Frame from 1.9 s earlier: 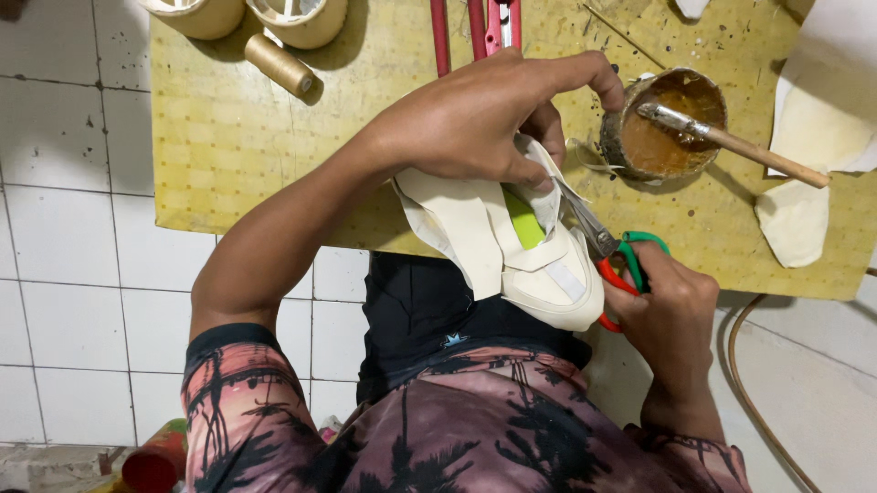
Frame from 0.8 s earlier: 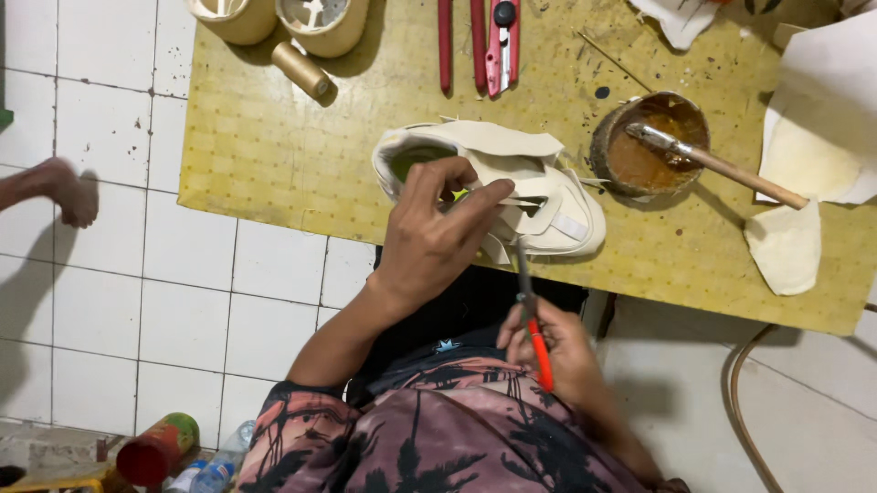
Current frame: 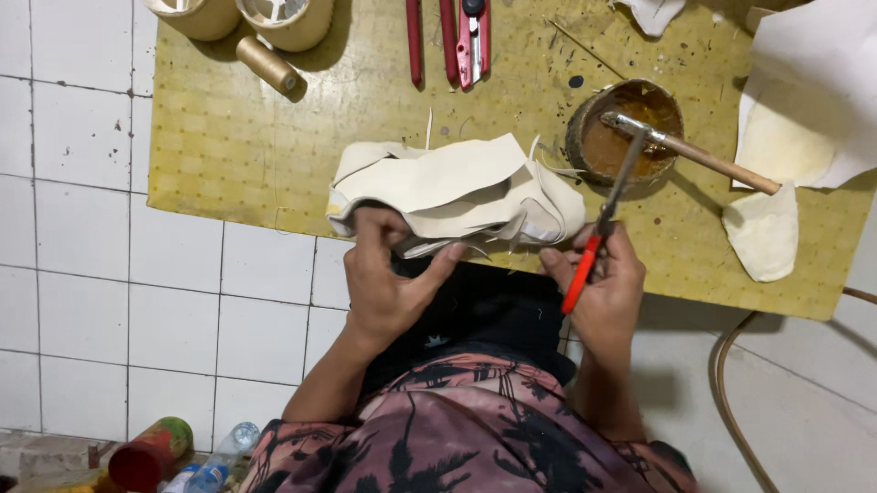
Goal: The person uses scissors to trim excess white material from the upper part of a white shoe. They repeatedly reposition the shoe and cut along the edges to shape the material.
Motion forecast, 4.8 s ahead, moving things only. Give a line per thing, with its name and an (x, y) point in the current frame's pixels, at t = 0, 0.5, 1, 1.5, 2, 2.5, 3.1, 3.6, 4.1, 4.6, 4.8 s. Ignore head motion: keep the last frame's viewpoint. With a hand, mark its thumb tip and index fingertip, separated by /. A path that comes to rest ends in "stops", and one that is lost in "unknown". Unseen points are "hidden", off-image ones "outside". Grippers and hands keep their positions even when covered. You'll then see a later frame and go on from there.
white shoe: (456, 196) (440, 217) stops
scissors with red and green handles: (602, 230) (564, 327) (567, 340) (555, 332) (562, 326) (572, 328) (587, 327) (583, 325) (571, 327) stops
left hand: (457, 246)/(401, 227) (466, 261)/(456, 273) (470, 247)/(482, 211) (472, 245)/(491, 192) (464, 230)/(480, 196) (463, 235)/(481, 201) (463, 235)/(481, 206) (462, 235)/(481, 199) (462, 237)/(479, 208) (462, 238)/(478, 200) (462, 238)/(477, 207)
right hand: (546, 249)/(574, 245) (518, 314)/(550, 320) (576, 377)/(572, 372) (571, 356)/(568, 380) (567, 348)/(575, 373) (570, 359)/(596, 379) (627, 387)/(606, 369) (623, 378)/(607, 373) (570, 357)/(597, 381) (575, 357)/(606, 378) (570, 360)/(608, 376)

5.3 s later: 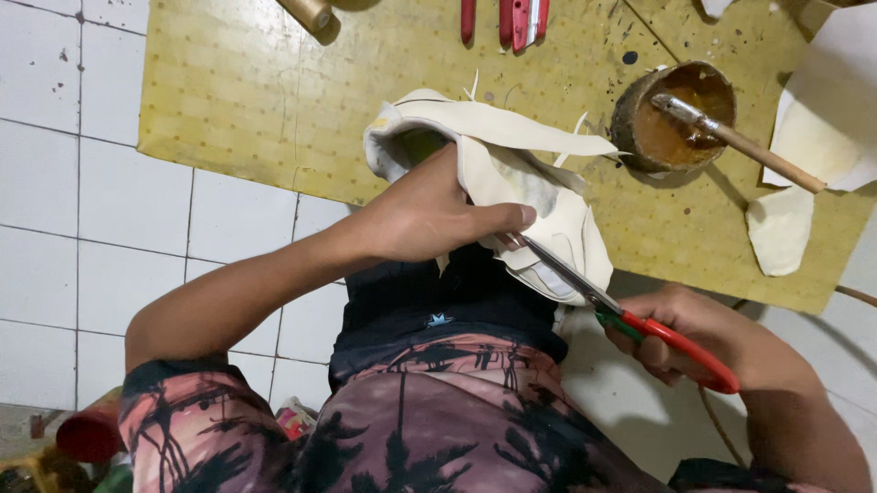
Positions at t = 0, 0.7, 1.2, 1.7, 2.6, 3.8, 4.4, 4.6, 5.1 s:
white shoe: (495, 185) (498, 186) (503, 185) (504, 186) (503, 187) (570, 162) (546, 136) (522, 156) (518, 153)
scissors with red and green handles: (618, 311) (625, 309) (635, 311) (636, 307) (633, 304) (733, 234) (715, 128) (699, 111) (596, 241)
left hand: (529, 215)/(535, 184) (532, 216)/(539, 190) (540, 213)/(541, 197) (540, 213)/(548, 188) (535, 214)/(545, 187) (530, 208)/(563, 199) (546, 289)/(546, 206) (548, 265)/(548, 215) (518, 256)/(498, 205)
right hand: (645, 360)/(649, 358) (659, 358)/(675, 358) (673, 356)/(670, 359) (648, 346)/(668, 353) (658, 349)/(659, 348) (632, 277)/(660, 251) (605, 169)/(652, 149) (582, 157)/(619, 138) (513, 242)/(558, 238)

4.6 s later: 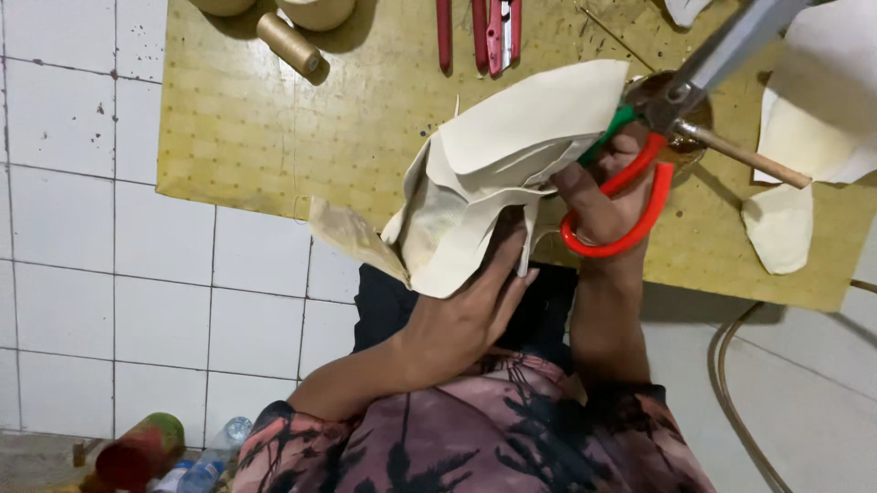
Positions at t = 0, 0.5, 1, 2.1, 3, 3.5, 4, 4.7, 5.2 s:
white shoe: (500, 171) (497, 168) (472, 241) (483, 237) (496, 224) (494, 219) (496, 222) (502, 220) (499, 215)
scissors with red and green handles: (665, 116) (580, 247) (702, 220) (632, 147) (620, 205) (622, 241) (625, 249) (625, 240) (627, 240)
left hand: (532, 273)/(526, 224) (506, 265)/(479, 218) (315, 254)/(328, 268) (462, 177)/(491, 157) (481, 146)/(507, 155) (504, 155)/(511, 160) (520, 178)/(513, 161) (525, 179)/(507, 164) (526, 168)/(520, 163)
right hand: (559, 168)/(594, 148) (500, 253)/(543, 246) (572, 245)/(602, 246) (541, 189)/(568, 182) (572, 217)/(609, 208) (621, 279)/(656, 263) (615, 299)/(656, 250) (607, 285)/(681, 280) (621, 280)/(674, 278)

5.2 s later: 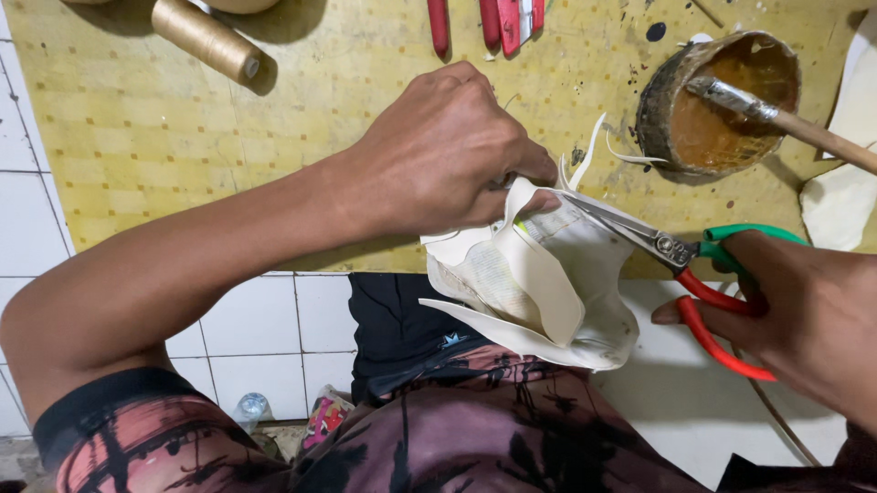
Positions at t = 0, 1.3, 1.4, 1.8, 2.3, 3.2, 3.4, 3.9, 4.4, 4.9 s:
white shoe: (528, 253) (519, 258) (520, 258) (520, 259) (518, 259) (513, 260) stops
scissors with red and green handles: (676, 253) (673, 234) (675, 234) (675, 232) (670, 229) (662, 226) (659, 225) (657, 225) (649, 229) (645, 225)
left hand: (563, 197)/(547, 177) (541, 195)/(544, 183) (541, 193)/(546, 190) (541, 194)/(546, 187) (538, 190)/(548, 188) (528, 192)/(540, 185) stops
right hand: (668, 304)/(734, 303) (669, 292)/(709, 241) (673, 293)/(718, 246) (670, 292)/(717, 251) (666, 287)/(707, 245) (650, 277)/(703, 245) (649, 279)/(706, 249) (648, 282)/(708, 245) (643, 285)/(676, 232) (634, 274)/(669, 233)

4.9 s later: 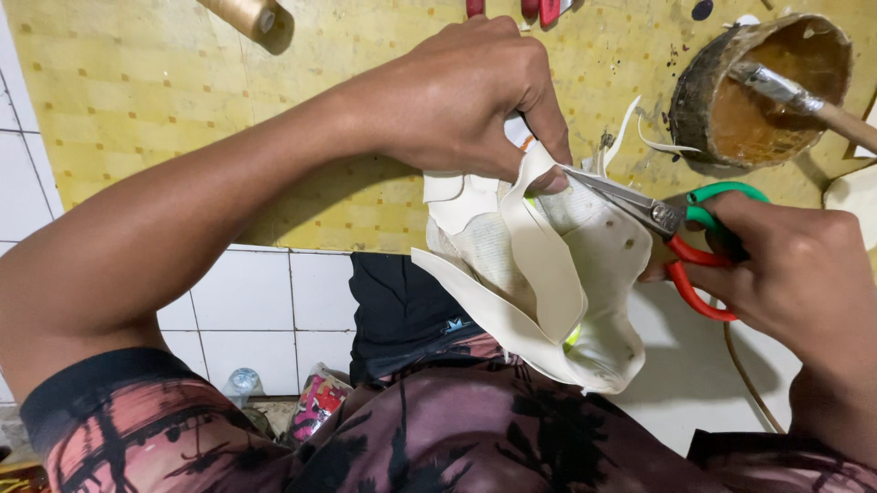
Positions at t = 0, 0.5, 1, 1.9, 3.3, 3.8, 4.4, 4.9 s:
white shoe: (534, 252) (533, 251) (534, 251) (531, 251) (527, 251) (523, 254) (508, 239) (498, 226)
scissors with red and green handles: (667, 219) (664, 216) (669, 213) (664, 208) (652, 204) (645, 205) (658, 258) (624, 304)
left hand: (558, 180)/(571, 174) (557, 185)/(570, 172) (557, 187)/(565, 174) (558, 188)/(565, 173) (558, 194)/(563, 176) (554, 201)/(561, 177) (518, 173)/(597, 107) (614, 115)/(633, 61)
right hand: (652, 269)/(691, 229) (668, 250)/(719, 239) (674, 254)/(735, 243) (667, 245)/(739, 245) (658, 231)/(727, 239) (659, 218)/(720, 241) (596, 307)/(621, 252) (560, 297)/(601, 287)

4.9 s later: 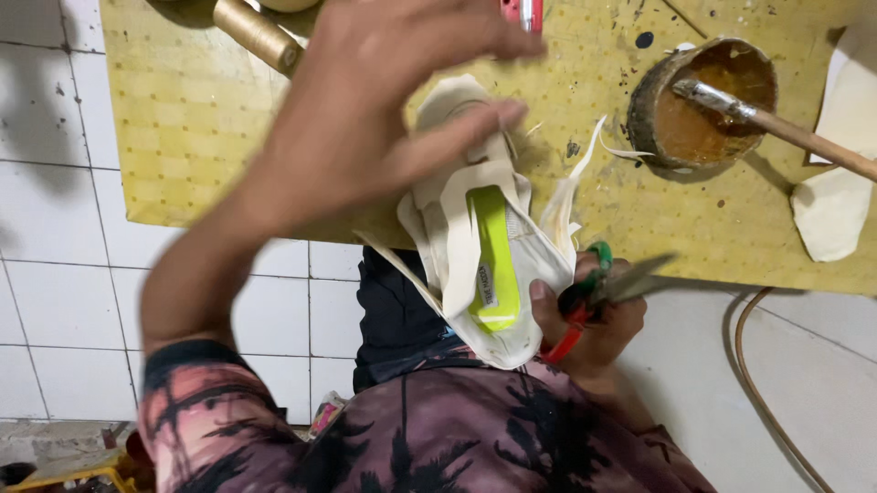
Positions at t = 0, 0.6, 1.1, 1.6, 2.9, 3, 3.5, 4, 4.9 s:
white shoe: (482, 226) (510, 179) (530, 200) (521, 208) (556, 209) (557, 209) (550, 208) stops
scissors with red and green handles: (598, 294) (623, 355) (609, 336) (593, 362) (594, 385) (600, 383) (602, 384) (596, 382) (589, 376)
left hand: (525, 97)/(537, 59) (559, 373)/(507, 229) (561, 320)/(535, 228) (511, 321)/(532, 243) (553, 373)/(566, 255) (548, 375)/(569, 254) (563, 391)/(557, 252) (541, 374)/(558, 251) (537, 365)/(553, 245)
right hand: (539, 288)/(577, 280) (542, 308)/(601, 313) (543, 347)/(578, 307) (645, 410)/(560, 391) (635, 421)/(566, 440) (647, 432)/(627, 421) (653, 428)/(637, 410) (649, 425)/(629, 417) (629, 425)/(565, 428)

